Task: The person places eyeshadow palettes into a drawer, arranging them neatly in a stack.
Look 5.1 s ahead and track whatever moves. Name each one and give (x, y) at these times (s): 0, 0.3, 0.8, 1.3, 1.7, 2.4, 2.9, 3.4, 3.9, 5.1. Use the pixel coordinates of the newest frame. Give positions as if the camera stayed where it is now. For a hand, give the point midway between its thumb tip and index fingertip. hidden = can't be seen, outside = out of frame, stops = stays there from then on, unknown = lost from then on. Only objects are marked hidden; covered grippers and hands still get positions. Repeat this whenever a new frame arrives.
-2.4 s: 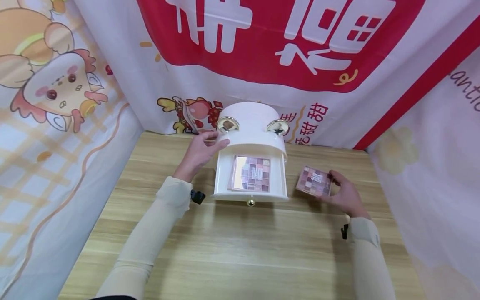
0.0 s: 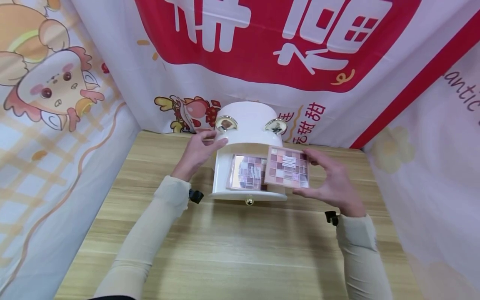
pink eyeshadow palette: (287, 168) (280, 168) (266, 171) (257, 172) (253, 173) stops
right hand: (294, 171) (286, 171) (274, 172) (265, 172) (260, 172) (257, 170) (257, 170) (271, 161) (273, 173) (261, 203)

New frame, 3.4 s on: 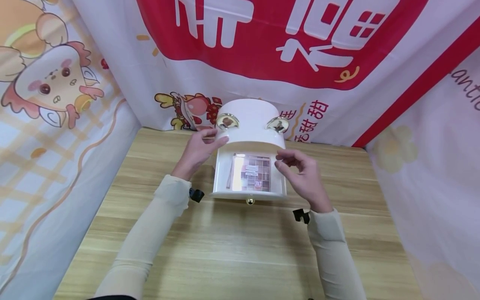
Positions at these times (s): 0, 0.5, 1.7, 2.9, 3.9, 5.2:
white drawer with gold knob: (250, 178) (250, 178) (250, 178) (250, 177) (250, 170) (250, 155)
right hand: (273, 160) (275, 172) (262, 203) (245, 206) (246, 195) (246, 165)

